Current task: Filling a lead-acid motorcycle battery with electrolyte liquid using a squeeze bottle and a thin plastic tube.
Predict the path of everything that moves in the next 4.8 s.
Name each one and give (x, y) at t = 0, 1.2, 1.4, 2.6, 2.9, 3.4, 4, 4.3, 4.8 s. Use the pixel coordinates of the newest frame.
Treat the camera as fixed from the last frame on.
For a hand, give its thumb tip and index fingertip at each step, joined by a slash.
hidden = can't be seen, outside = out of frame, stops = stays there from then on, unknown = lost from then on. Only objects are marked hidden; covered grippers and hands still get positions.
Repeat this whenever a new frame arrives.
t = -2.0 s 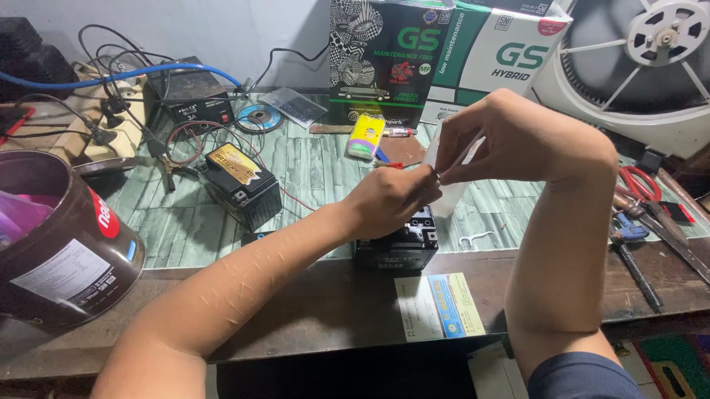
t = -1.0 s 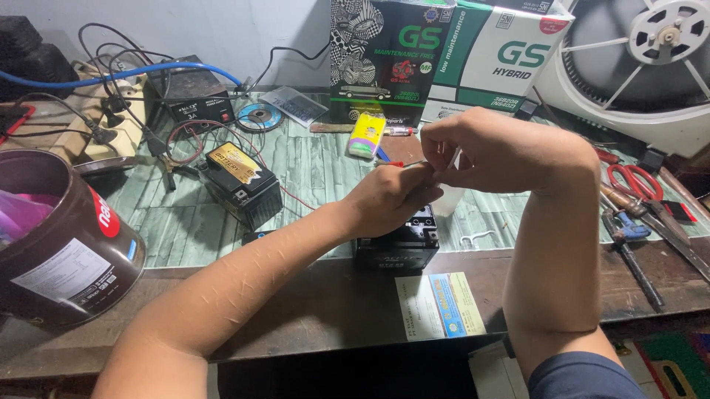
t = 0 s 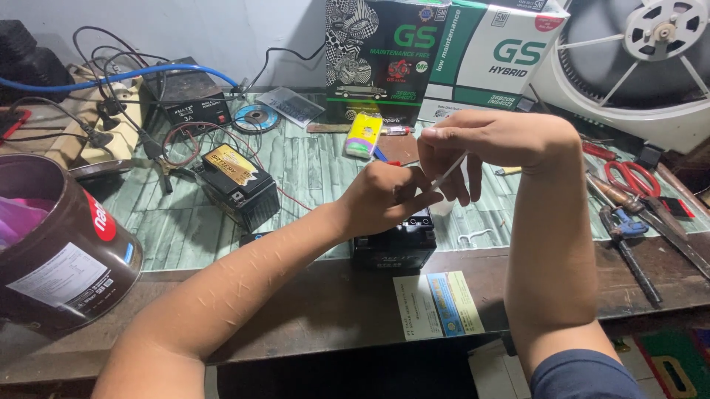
clear plastic syringe with white plunger: (437, 184) (427, 179) (427, 177) (510, 115) (501, 120) (490, 116) (477, 112) (471, 110) hidden
left hand: (437, 193)/(421, 197) (430, 183)/(421, 186) (431, 180)/(418, 185) (419, 169)/(411, 167) (458, 162)/(446, 141) (485, 127)/(476, 111) (479, 116)/(469, 113) (479, 116)/(470, 118) (478, 115)/(466, 125)
right hand: (420, 135)/(435, 187) (392, 135)/(432, 176) (384, 152)/(416, 180) (519, 89)/(520, 96) (500, 99)/(503, 114) (488, 113)/(487, 114) (457, 100)/(486, 99) (460, 103)/(482, 99) (474, 110)/(485, 99)

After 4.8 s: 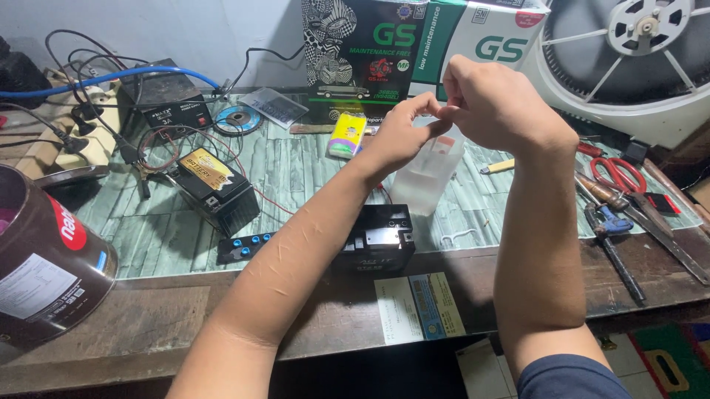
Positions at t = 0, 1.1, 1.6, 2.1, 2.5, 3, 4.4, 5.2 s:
left hand: (453, 116)/(442, 126) (441, 127)/(443, 130) (449, 128)/(444, 134) (448, 130)/(445, 135) (460, 136)/(448, 131) (460, 140)/(443, 131) (462, 130)/(457, 131) (459, 134)/(455, 132)
right hand: (450, 111)/(460, 100) (452, 97)/(471, 70) (459, 85)/(484, 61) (461, 81)/(487, 54) (460, 82)/(469, 84) (446, 87)/(482, 91) (461, 96)/(467, 89) (448, 92)/(483, 103)

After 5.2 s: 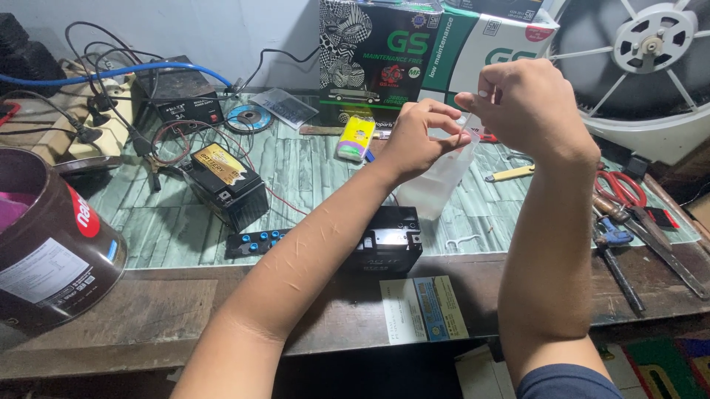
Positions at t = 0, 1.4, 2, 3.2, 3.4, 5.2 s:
clear plastic syringe with white plunger: (467, 120) (469, 119) (468, 121) (480, 110) (480, 115) (480, 108)
right hand: (460, 99)/(494, 111) (467, 107)/(503, 111) (468, 102)/(487, 107) (469, 95)/(492, 97) (462, 109)/(479, 115) (473, 78)/(472, 112)

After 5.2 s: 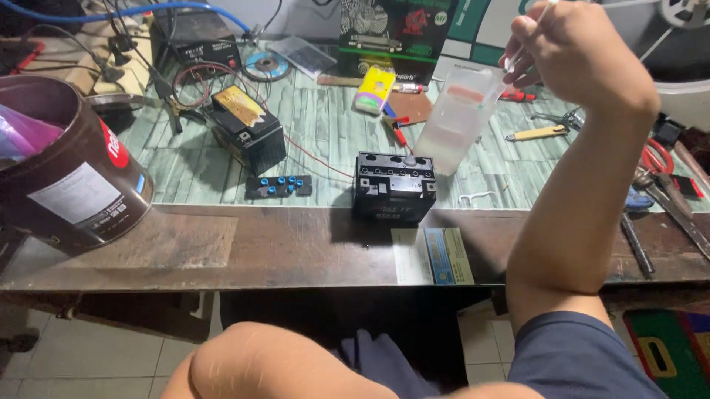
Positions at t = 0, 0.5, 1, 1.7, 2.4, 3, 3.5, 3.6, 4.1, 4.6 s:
clear plastic syringe with white plunger: (517, 55) (517, 58) (525, 59) (475, 96) (466, 92) stops
right hand: (514, 20)/(508, 60) (523, 16)/(518, 63) outside/(532, 50) (468, 53)/(475, 93) (451, 69)/(453, 93) (446, 73)/(449, 93) (446, 73)/(455, 93) (447, 70)/(457, 93) (452, 59)/(460, 87) (449, 68)/(458, 92)

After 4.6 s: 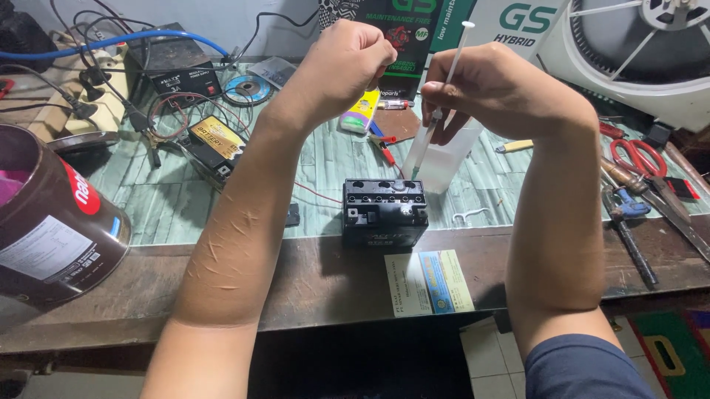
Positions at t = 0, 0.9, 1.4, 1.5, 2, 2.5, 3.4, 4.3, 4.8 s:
clear plastic syringe with white plunger: (436, 113) (433, 120) (425, 148) (424, 154) (431, 149) stops
left hand: (391, 49)/(372, 75) (389, 66)/(369, 87) (440, 180)/(420, 166) (455, 176)/(425, 173) (441, 158)/(429, 173) (431, 153)/(411, 175) (437, 151)/(411, 180) (443, 167)/(408, 175) (429, 160)/(406, 93)
right hand: (421, 91)/(434, 113) (416, 104)/(430, 120) (441, 123)/(447, 121) (444, 116)/(454, 110) (448, 99)/(466, 98) (428, 89)/(446, 104) (420, 113)/(443, 123) (439, 73)/(409, 111) (406, 161)/(455, 113)

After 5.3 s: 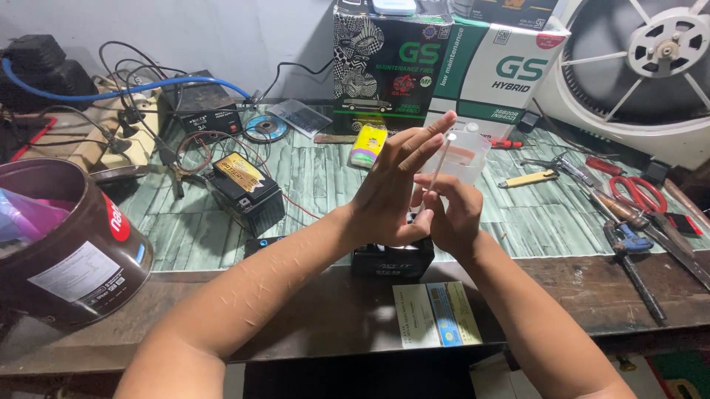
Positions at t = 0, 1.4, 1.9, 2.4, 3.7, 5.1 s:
clear plastic syringe with white plunger: (427, 195) (425, 208) (433, 197) (430, 194) (428, 215) (484, 136)
left hand: (437, 214)/(447, 143) (421, 173)/(464, 133) (440, 174)/(463, 127) (437, 167)/(463, 131) (424, 167)/(425, 185) (496, 125)/(489, 119)
right hand: (426, 192)/(416, 177) (434, 193)/(424, 185) (437, 196)/(423, 207) (428, 197)/(420, 210) (433, 194)/(425, 200) (484, 140)/(481, 150)

